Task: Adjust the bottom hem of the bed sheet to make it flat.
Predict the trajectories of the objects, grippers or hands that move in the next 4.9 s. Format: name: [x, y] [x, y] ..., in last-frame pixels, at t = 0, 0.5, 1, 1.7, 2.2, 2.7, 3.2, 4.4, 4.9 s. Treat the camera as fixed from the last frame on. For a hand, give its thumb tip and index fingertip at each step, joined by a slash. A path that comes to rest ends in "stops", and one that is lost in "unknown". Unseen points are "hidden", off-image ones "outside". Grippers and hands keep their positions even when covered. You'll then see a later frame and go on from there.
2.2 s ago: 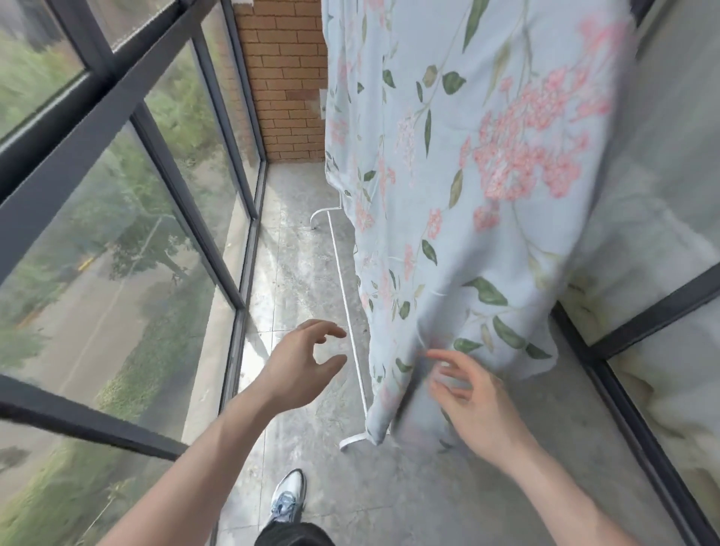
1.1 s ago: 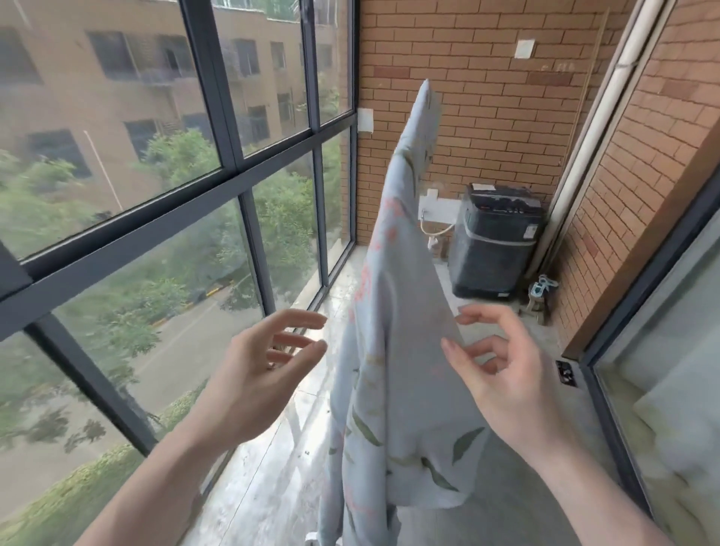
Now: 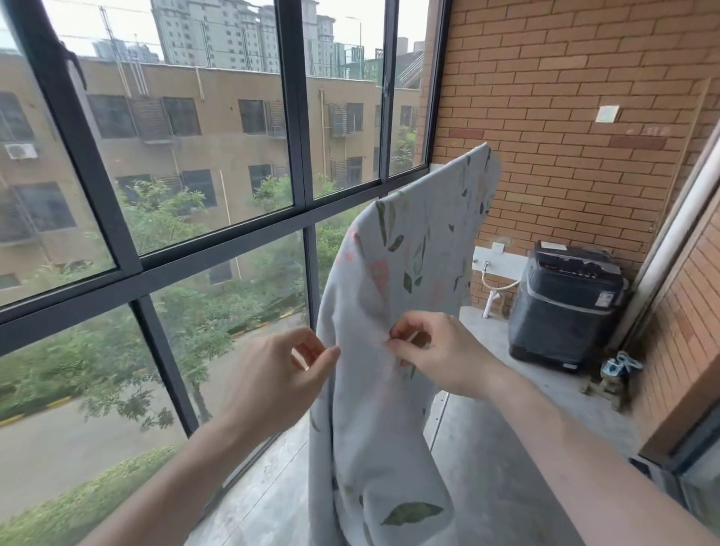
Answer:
pale blue floral bed sheet: [394, 338] [398, 339] [387, 339] [378, 335] [391, 333] [394, 337] [389, 337] [343, 303] [343, 303]
left hand: [338, 348]/[321, 365] [355, 341]/[341, 358] [302, 318]/[301, 334] [273, 291]/[268, 292] [325, 280]/[325, 285] [353, 327]/[334, 311] [352, 328]/[336, 316] [373, 305]/[366, 266] [487, 296]/[483, 284]
right hand: [385, 339]/[392, 345] [431, 347]/[414, 345] [400, 274]/[390, 239] [347, 221]/[343, 230] [350, 221]/[346, 231] [364, 219]/[345, 220] [402, 293]/[396, 261] [504, 332]/[492, 307] [550, 298]/[540, 279]

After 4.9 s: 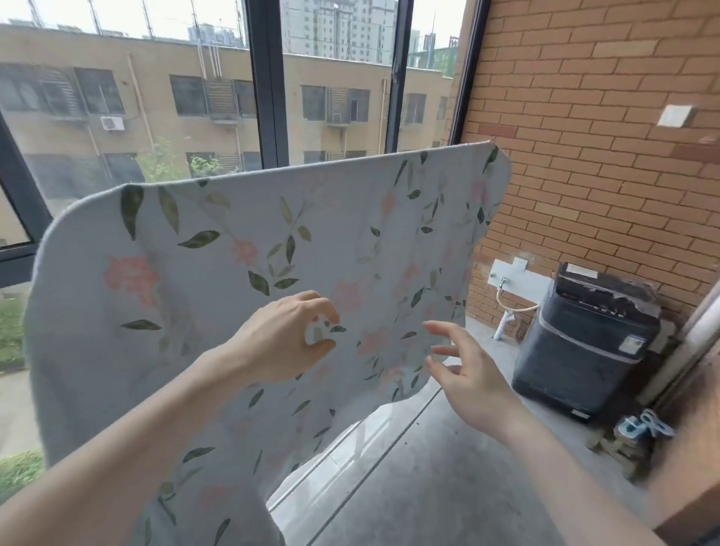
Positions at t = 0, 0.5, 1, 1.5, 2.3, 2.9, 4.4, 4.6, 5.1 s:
pale blue floral bed sheet: [287, 304] [287, 304] [287, 304] [287, 304] [451, 198] [469, 187] [470, 195] [283, 307] [283, 307]
left hand: [336, 338]/[340, 320] [447, 256]/[448, 244] [518, 216]/[516, 205] [508, 162]/[503, 146] [476, 165]/[466, 151] [480, 159]/[476, 150] [463, 169]/[449, 143] [460, 174]/[445, 145] [445, 227]/[422, 206]
right hand: [430, 354]/[424, 325] [512, 272]/[510, 253] [574, 237]/[573, 221] [560, 192]/[560, 184] [513, 158]/[516, 159] [502, 123]/[498, 127] [480, 144]/[479, 136] [470, 152]/[466, 143] [448, 191]/[440, 178]

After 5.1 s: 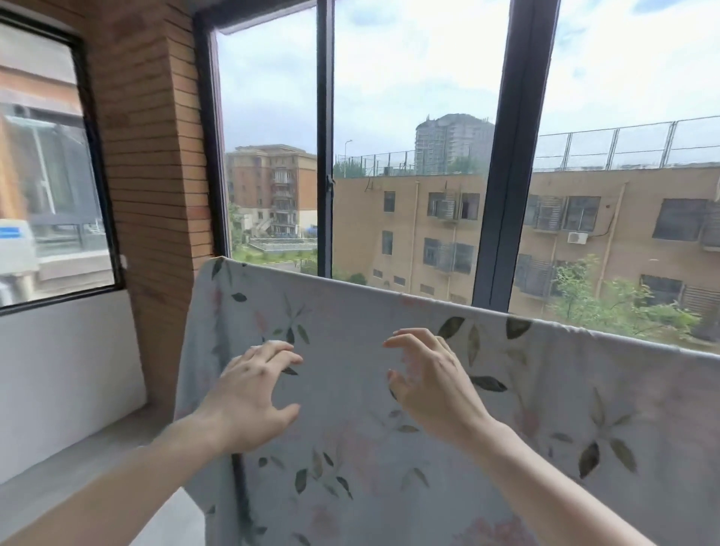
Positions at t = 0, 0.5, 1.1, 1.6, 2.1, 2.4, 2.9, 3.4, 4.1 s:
pale blue floral bed sheet: [439, 439] [439, 439] [312, 337] [283, 347] [266, 355] [265, 351] [259, 360] [256, 368] [256, 362]
left hand: [303, 400]/[305, 354] [205, 331]/[209, 309] [198, 274]/[204, 259] [203, 263]/[199, 264] [200, 264]/[200, 266] [202, 246]/[202, 247] [204, 269]/[203, 272] [186, 303]/[189, 306] [215, 291]/[214, 297]
right hand: [389, 372]/[383, 346] [281, 312]/[276, 292] [259, 273]/[260, 258] [243, 268]/[250, 259] [242, 260]/[250, 265] [239, 258]/[250, 271] [243, 256]/[253, 279] stops

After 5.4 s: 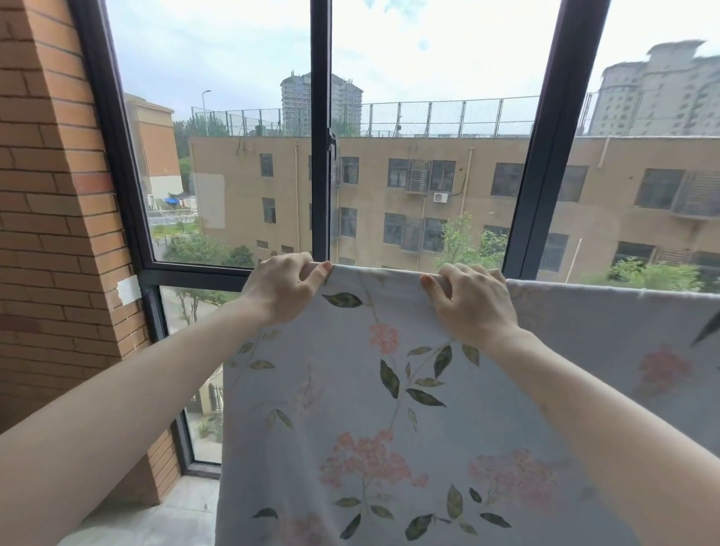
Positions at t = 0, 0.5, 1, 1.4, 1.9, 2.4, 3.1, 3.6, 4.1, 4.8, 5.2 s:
pale blue floral bed sheet: [472, 422] [474, 421] [525, 415] [537, 427] [678, 430] outside outside outside outside outside outside
left hand: [323, 260]/[307, 283] [361, 284]/[352, 279] [367, 284]/[355, 280] [437, 300]/[420, 277] [705, 339]/[693, 278] outside outside outside outside outside outside
right hand: [428, 275]/[443, 294] [450, 280]/[456, 291] [561, 264]/[583, 310] [545, 283]/[544, 298] outside outside outside outside outside outside outside

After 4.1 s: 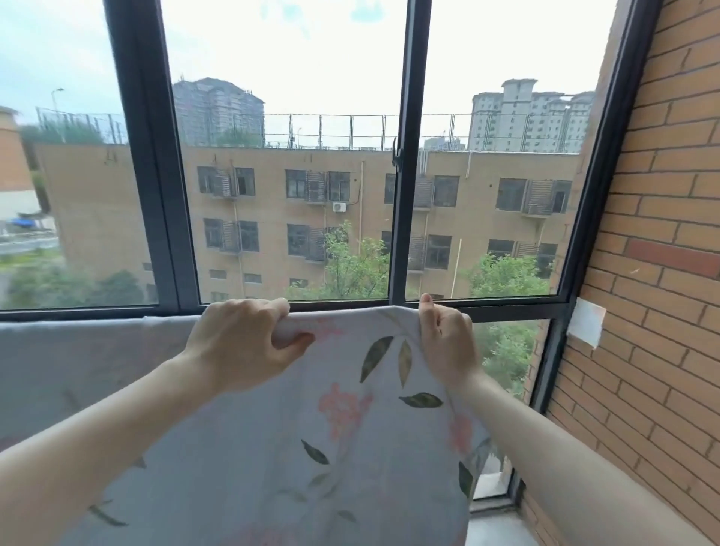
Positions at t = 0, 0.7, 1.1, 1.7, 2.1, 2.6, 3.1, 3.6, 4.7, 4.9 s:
pale blue floral bed sheet: [248, 450] [234, 477] [216, 478] [117, 489] outside outside outside outside outside outside
left hand: [312, 333]/[268, 331] [216, 315]/[176, 347] [233, 312]/[210, 341] [29, 317]/[4, 356] outside outside outside outside outside outside
right hand: [425, 296]/[437, 338] [446, 299]/[453, 341] [287, 337]/[276, 315] [269, 311]/[288, 337] [59, 341]/[88, 322] [75, 322]/[102, 339] outside outside outside outside

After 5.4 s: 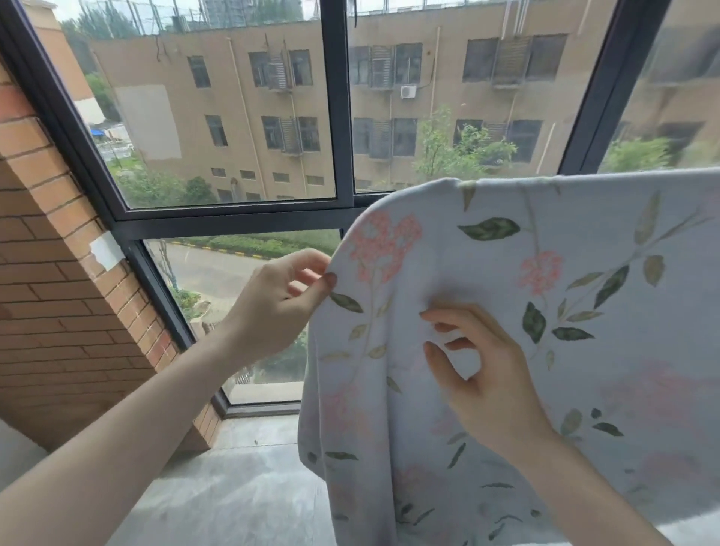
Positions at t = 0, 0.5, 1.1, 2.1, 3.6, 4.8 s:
pale blue floral bed sheet: [529, 366] [506, 389] [528, 386] [516, 402] [528, 405] [565, 401]
left hand: [330, 275]/[344, 278] [345, 250]/[358, 254] [353, 185]/[356, 193] [323, 357]/[330, 354] [324, 275]/[344, 286] [521, 261]/[531, 188]
right hand: [430, 345]/[423, 319] [419, 209]/[422, 184] [428, 167]/[433, 203] [348, 206]/[361, 227] [352, 209]/[368, 230] [702, 352]/[706, 280]

